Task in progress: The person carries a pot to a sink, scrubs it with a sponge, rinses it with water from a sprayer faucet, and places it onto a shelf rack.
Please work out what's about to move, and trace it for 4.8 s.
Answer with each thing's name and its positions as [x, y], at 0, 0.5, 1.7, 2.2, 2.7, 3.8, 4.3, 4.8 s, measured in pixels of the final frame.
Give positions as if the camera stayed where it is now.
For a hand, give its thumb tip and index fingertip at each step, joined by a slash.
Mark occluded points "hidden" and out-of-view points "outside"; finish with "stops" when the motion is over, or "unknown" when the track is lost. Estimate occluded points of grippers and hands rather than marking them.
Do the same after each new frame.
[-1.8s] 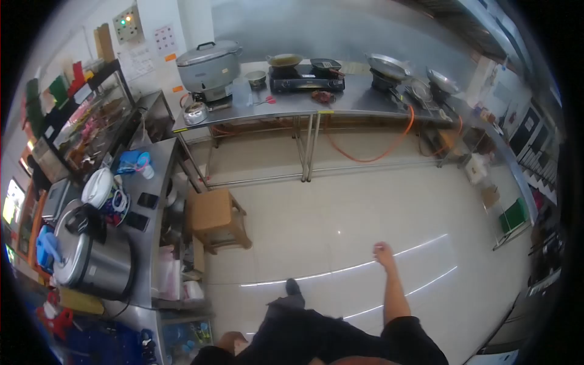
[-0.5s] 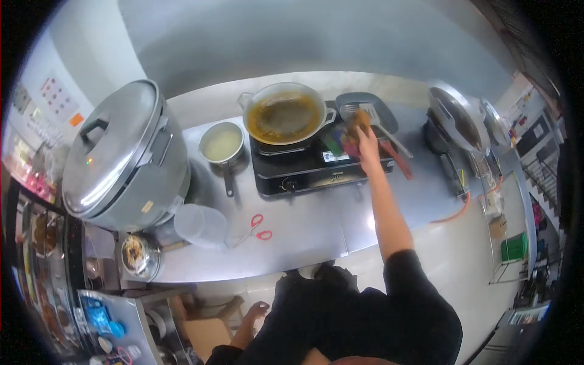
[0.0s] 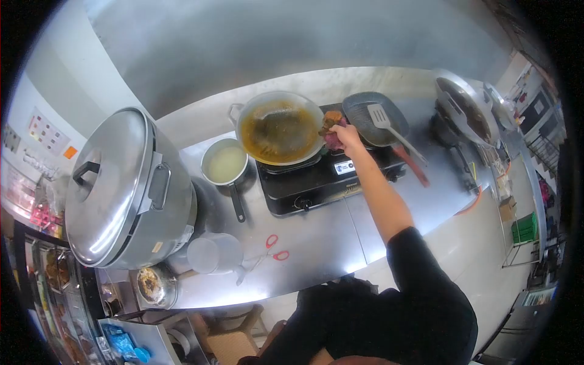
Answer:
two-handled metal wok: [280, 129] [393, 236] [487, 336] [533, 296] [535, 290] [554, 244] [556, 221] [556, 222]
multicolored rag: [333, 130] [459, 242] [482, 343] [529, 304] [533, 296] [552, 252] [555, 228] [553, 227]
left hand: [292, 323]/[292, 323] [309, 310]/[305, 310] [504, 275]/[502, 273] [512, 271]/[510, 268] [538, 271]/[537, 271] [549, 233]/[548, 233] [548, 222]/[547, 222] [552, 207]/[551, 207]
right hand: [331, 128]/[330, 127] [445, 244]/[440, 237] [485, 342]/[483, 344] [530, 304]/[530, 304] [535, 295]/[535, 296] unknown

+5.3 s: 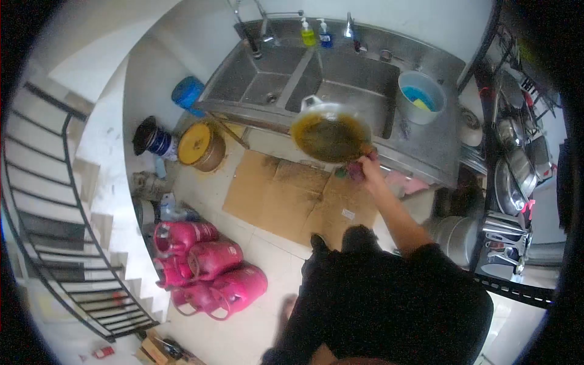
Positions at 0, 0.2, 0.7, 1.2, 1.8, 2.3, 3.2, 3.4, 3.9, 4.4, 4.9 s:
two-handled metal wok: [330, 133] [344, 107] [348, 112] stops
multicolored rag: [358, 166] [362, 137] [365, 130] [387, 123] [426, 136] stops
yellow sponge with blue scouring pad: [419, 103] [419, 103] [419, 103] [419, 103] [419, 103] [415, 98] [375, 65] [376, 67] [369, 66] [378, 76] [371, 78]
left hand: [284, 295]/[285, 292] [218, 240]/[219, 232] [246, 194]/[248, 196] [275, 79]/[276, 84] [342, 95]/[341, 99] [365, 46]/[363, 40] [331, 64]/[332, 66] [332, 56]/[333, 59] [344, 55]/[343, 51] [370, 54]/[369, 52] [267, 37]/[252, 38]
right hand: [359, 155]/[360, 147] [360, 124]/[362, 118] [357, 118]/[360, 114] [388, 100]/[396, 101] [421, 87]/[430, 81] [414, 90]/[417, 87] [374, 62]/[374, 55] [374, 63]/[375, 57] [369, 63]/[369, 56] [377, 71]/[378, 66] [370, 73]/[371, 68]

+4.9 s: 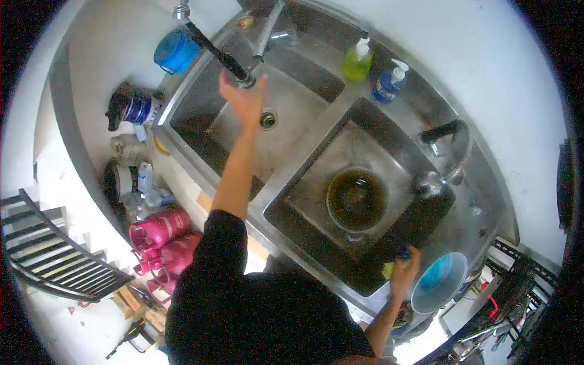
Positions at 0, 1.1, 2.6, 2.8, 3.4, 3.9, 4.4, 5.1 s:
yellow sponge with blue scouring pad: [396, 262] [383, 238] [362, 266] [366, 266] [341, 260] [329, 260] [319, 276] [342, 242]
small chrome faucet tip fitting: [259, 55] [259, 55] [259, 55] [259, 55] [265, 57] [306, 131] [308, 139] [257, 58]
left hand: [263, 76]/[228, 74] [265, 32]/[266, 30] [310, 206]/[308, 203] [246, 128]/[242, 121] [258, 59]/[266, 63] [285, 104]/[289, 105] [314, 141]/[316, 138] [249, 61]/[263, 62]
right hand: [399, 261]/[409, 248] [387, 235]/[394, 221] [365, 262]/[375, 257] [368, 261]/[381, 253] [344, 255]/[358, 250] [331, 256]/[345, 250] [322, 268]/[335, 267] [347, 234]/[364, 230]

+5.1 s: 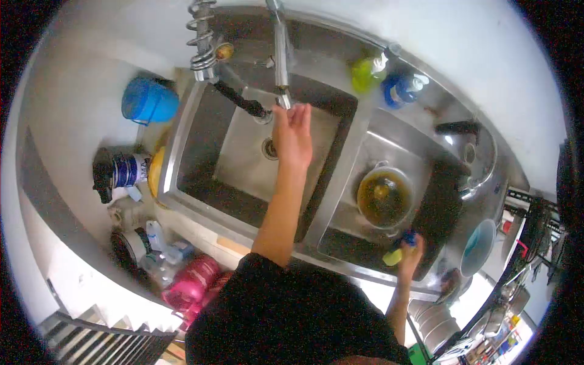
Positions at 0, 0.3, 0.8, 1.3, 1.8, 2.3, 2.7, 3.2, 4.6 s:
yellow sponge with blue scouring pad: [400, 249] [404, 250] [396, 243] [393, 234] [395, 239] [402, 245] [406, 254] [408, 261] [404, 256]
small chrome faucet tip fitting: [284, 102] [283, 96] [279, 101] [281, 95] [283, 98] [282, 96] [288, 94] [286, 98] [276, 91]
left hand: [274, 108]/[288, 105] [273, 104]/[286, 104] [269, 107]/[282, 104] [275, 99]/[283, 98] [284, 91]/[274, 82] [285, 95]/[270, 84] [271, 91]/[283, 91] [277, 132]/[263, 127] [294, 80]/[264, 72]
right hand: [404, 243]/[414, 233] [407, 245]/[417, 235] [399, 238]/[409, 227] [396, 231]/[405, 219] [396, 234]/[405, 222] [405, 241]/[414, 232] [410, 250]/[419, 240] [412, 258]/[422, 247] [408, 254]/[415, 246]

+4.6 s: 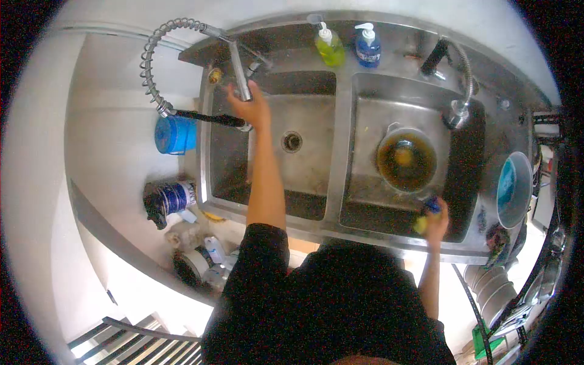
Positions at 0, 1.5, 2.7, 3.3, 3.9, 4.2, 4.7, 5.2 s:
chrome sprayer head on black hose: [237, 122] [237, 122] [237, 122] [237, 122] [237, 122] [237, 122] [229, 120] [290, 153]
small chrome faucet tip fitting: [246, 95] [242, 80] [230, 94] [230, 84] [229, 99] stops
left hand: [252, 82]/[233, 84] [242, 72]/[236, 73] [238, 87]/[234, 98] [217, 82]/[219, 86] [218, 91]/[210, 89] [239, 123]/[205, 133] [238, 102]/[216, 115] [278, 130]/[269, 132]

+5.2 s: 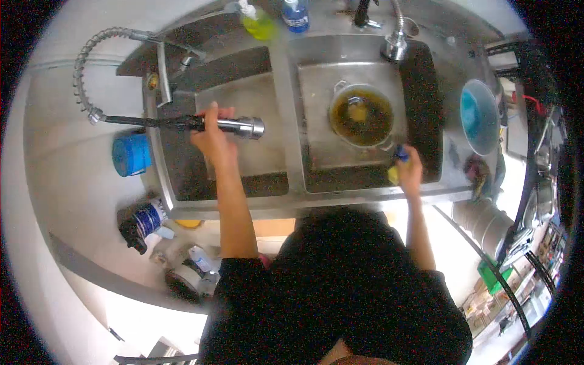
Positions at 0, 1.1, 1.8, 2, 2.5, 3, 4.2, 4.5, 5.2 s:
two-handled metal wok: [361, 115] [361, 115] [361, 115] [361, 115] [361, 115] [361, 115] [361, 110] [365, 107] [366, 102]
yellow sponge with blue scouring pad: [398, 164] [380, 122] [346, 115] [351, 116] [380, 116] [365, 104] [342, 103] [351, 98] hidden
chrome sprayer head on black hose: [232, 126] [270, 87] [274, 88] [275, 88] [263, 99] [218, 122] [244, 89] stops
left hand: [215, 107]/[207, 111] [241, 66]/[238, 76] [251, 67]/[250, 76] [251, 68]/[251, 77] [242, 74]/[242, 86] [209, 125]/[197, 129] [333, 84]/[331, 84] [337, 86]/[335, 85] [341, 87]/[338, 90]
right hand: [400, 162]/[405, 148] [381, 114]/[382, 107] [346, 99]/[342, 101] [350, 101]/[348, 106] [373, 114]/[381, 116] [362, 115]/[365, 103] [345, 103]/[343, 93] [349, 99]/[349, 92] [366, 89]/[369, 83]

